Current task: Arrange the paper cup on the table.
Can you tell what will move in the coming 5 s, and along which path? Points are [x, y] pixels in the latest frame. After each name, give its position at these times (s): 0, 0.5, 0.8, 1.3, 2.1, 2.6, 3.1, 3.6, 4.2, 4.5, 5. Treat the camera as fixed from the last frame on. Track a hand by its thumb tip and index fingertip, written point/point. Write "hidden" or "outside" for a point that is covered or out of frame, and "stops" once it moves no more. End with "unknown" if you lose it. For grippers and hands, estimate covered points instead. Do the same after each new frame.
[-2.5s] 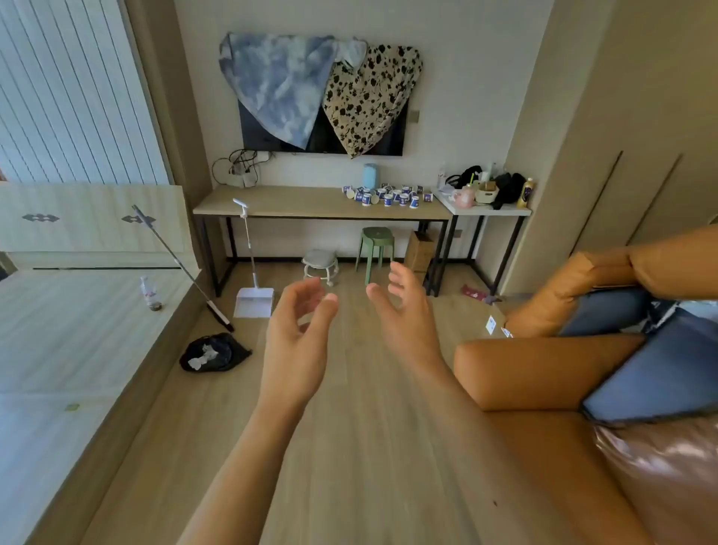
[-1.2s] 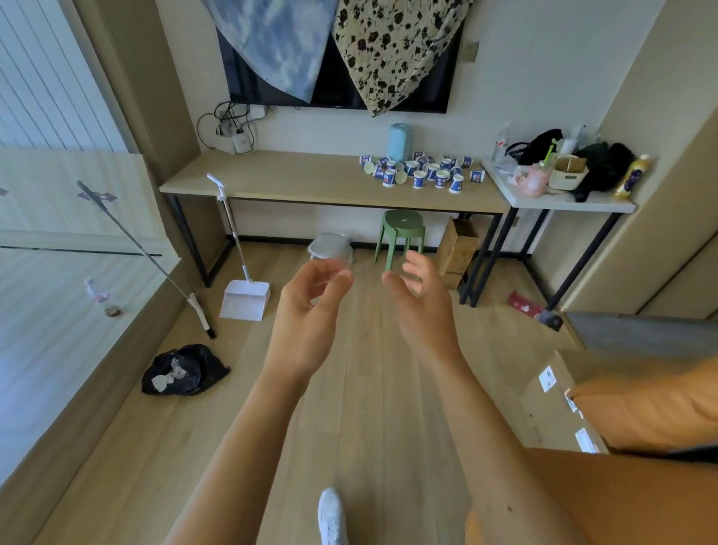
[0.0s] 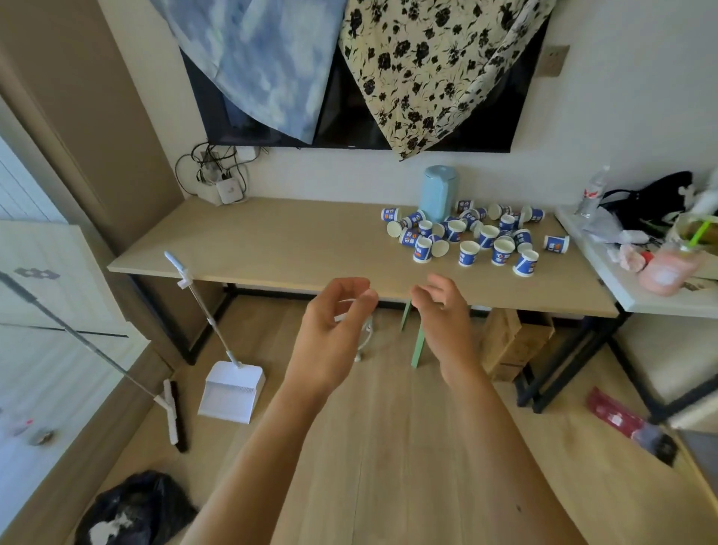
blue and white paper cup: [409, 238] [409, 238] [409, 238] [409, 238] [405, 236] [397, 232] [371, 192] [363, 186] [340, 188] [307, 188] [253, 184]
blue and white paper cup: [397, 227] [397, 227] [397, 227] [397, 227] [397, 227] [397, 227] [397, 227] [405, 232] [382, 231] [350, 212] [295, 197]
left hand: [371, 292]/[376, 286] [358, 192]/[363, 196] [359, 171]/[365, 176] [385, 169]/[388, 169] [376, 165]/[378, 173] [371, 174]/[370, 180] [376, 198]/[366, 186] [369, 192]/[361, 182] [348, 192]/[337, 184] [315, 193]/[303, 186] [261, 190]/[250, 182]
right hand: [414, 284]/[425, 272] [392, 220]/[402, 218] [381, 197]/[391, 199] [393, 191]/[401, 195] [404, 238]/[405, 224] [396, 235]/[399, 222] [368, 191]/[376, 183] [410, 224]/[400, 222] [382, 234]/[380, 223] [346, 217]/[348, 205] [287, 200]/[294, 191]

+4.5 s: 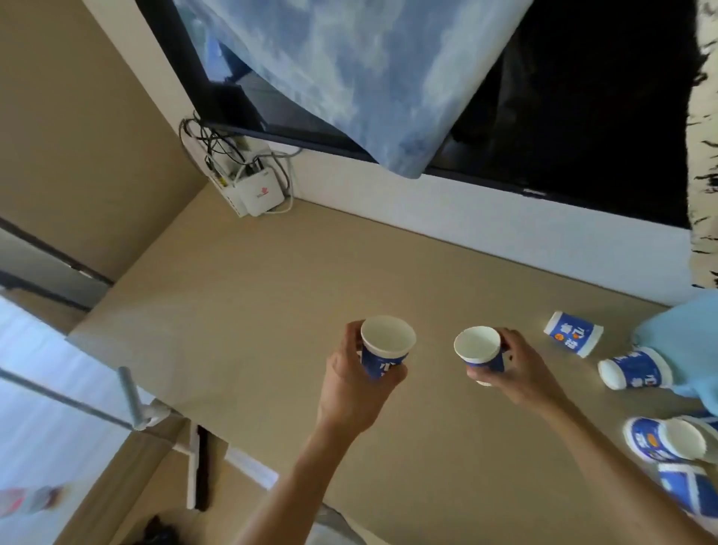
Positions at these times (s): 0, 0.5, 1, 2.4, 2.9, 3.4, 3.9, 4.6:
blue and white paper cup: [385, 345] [270, 273] [284, 233] [313, 200] stops
blue and white paper cup: [480, 353] [362, 291] [340, 246] [350, 217] stops
left hand: [401, 367]/[375, 330] [283, 288]/[264, 261] [293, 246]/[278, 222] [321, 210]/[309, 192] [296, 232]/[282, 224] [263, 286]/[259, 280] [271, 271]/[266, 267] [429, 361]/[431, 351]
right hand: [468, 375]/[479, 341] [342, 303]/[360, 277] [318, 252]/[342, 235] [336, 223]/[352, 208] [334, 217]/[349, 203] [340, 220]/[358, 205] [348, 246]/[378, 228] [531, 394]/[569, 382]

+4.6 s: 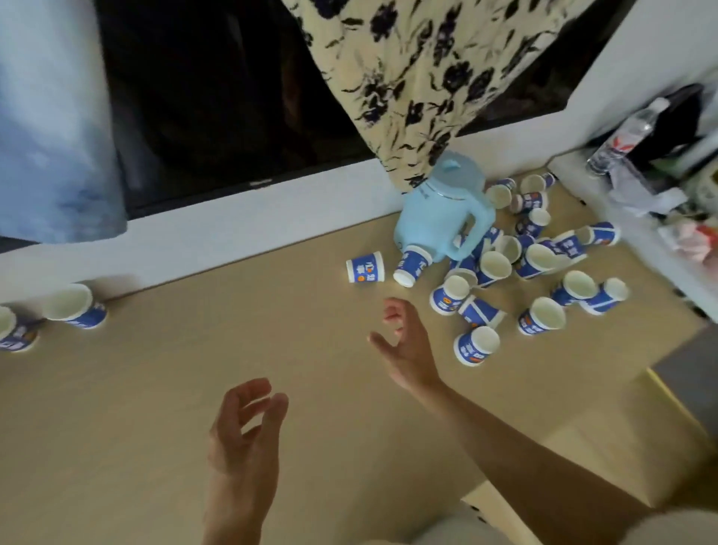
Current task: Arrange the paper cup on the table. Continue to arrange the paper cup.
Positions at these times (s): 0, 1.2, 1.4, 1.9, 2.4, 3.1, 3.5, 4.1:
blue and white paper cup: [477, 345] [432, 324] [398, 341] [311, 371] [278, 390] [260, 396] [188, 391] [108, 382]
blue and white paper cup: [366, 267] [366, 267] [366, 267] [366, 267] [359, 272] [327, 296] [278, 317] [159, 302]
left hand: [279, 396]/[273, 386] [425, 366]/[399, 368] [409, 346]/[411, 353] [339, 361]/[324, 361] [308, 383]/[295, 381] [293, 390]/[270, 387] [226, 386]/[197, 381] [145, 378]/[116, 372]
right hand: [371, 339]/[384, 309] [433, 348]/[450, 318] [403, 375]/[423, 335] [365, 290]/[368, 254] [375, 286]/[361, 256] [332, 313]/[333, 279] [284, 330]/[284, 296] [153, 318]/[156, 278]

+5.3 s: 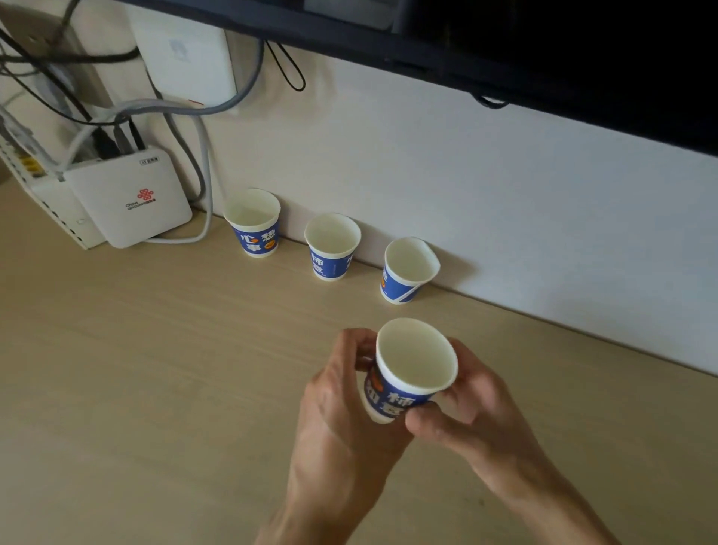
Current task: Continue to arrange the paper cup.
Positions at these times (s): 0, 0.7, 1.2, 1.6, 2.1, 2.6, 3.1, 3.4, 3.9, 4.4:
blue and white paper cup: [408, 369] [478, 294] stops
left hand: [438, 417]/[396, 353] [459, 524]/[423, 419] outside/[448, 488] outside unknown
right hand: [405, 418]/[404, 341] [452, 311]/[484, 289] [485, 359]/[544, 324] outside outside outside unknown

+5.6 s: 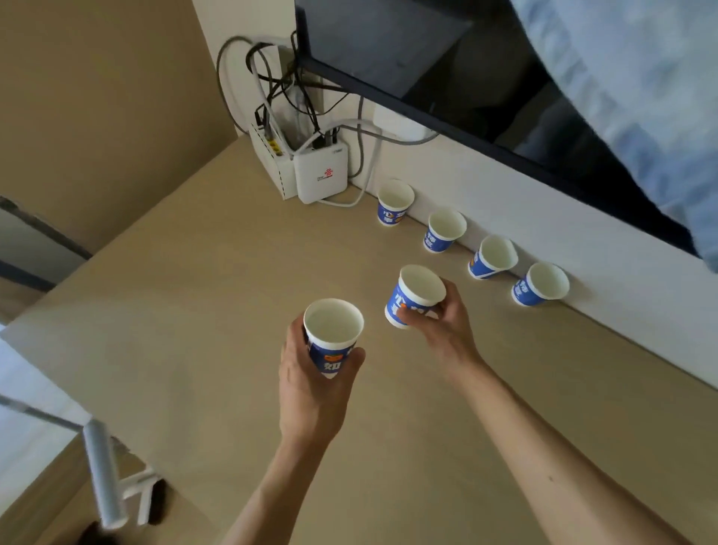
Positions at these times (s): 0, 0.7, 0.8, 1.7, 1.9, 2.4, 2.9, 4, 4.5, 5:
blue and white paper cup: [332, 336] [337, 295] [339, 295] [360, 280] [395, 272] [428, 261] stops
blue and white paper cup: [414, 296] [377, 231] stops
left hand: [359, 350]/[327, 315] [358, 313]/[337, 286] [360, 315]/[339, 287] [384, 301]/[358, 266] [405, 297]/[392, 259] [415, 312]/[395, 267] [411, 313]/[393, 275] outside outside outside
right hand: [398, 310]/[419, 280] [363, 248]/[389, 229] [363, 246]/[388, 228] [398, 282]/[396, 257] [392, 293]/[398, 261] [405, 273]/[434, 255] [405, 268]/[435, 250] outside outside outside

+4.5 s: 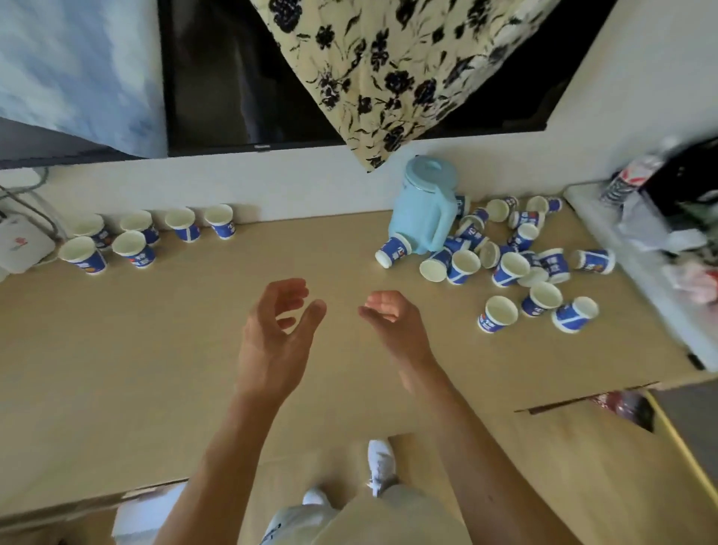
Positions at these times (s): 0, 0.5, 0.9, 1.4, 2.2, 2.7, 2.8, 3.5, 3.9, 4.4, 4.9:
blue and white paper cup: [498, 315] [498, 315] [497, 311] [483, 292] [367, 293] [273, 268] [261, 268] [167, 273] [124, 304] [137, 300] [124, 295]
blue and white paper cup: [393, 251] [393, 251] [393, 251] [393, 251] [393, 251] [391, 248] [390, 246] [276, 273] [213, 286] [192, 255] [189, 247]
left hand: [321, 299]/[308, 286] [465, 278]/[455, 267] [475, 277]/[465, 266] [497, 303]/[470, 276] [390, 300]/[365, 294] [295, 279]/[272, 269] [283, 280]/[261, 270] [196, 279]/[163, 266] [150, 308]/[120, 298] [158, 310]/[137, 293] [149, 307]/[126, 289]
right hand: [360, 309]/[368, 300] [478, 300]/[503, 285] [479, 324]/[511, 293] [475, 289]/[477, 268] [385, 257]/[390, 266] [422, 250]/[407, 263] [391, 232]/[390, 247] [256, 276]/[278, 262] [190, 296]/[212, 272] [174, 268]/[190, 247] [174, 262]/[186, 244]

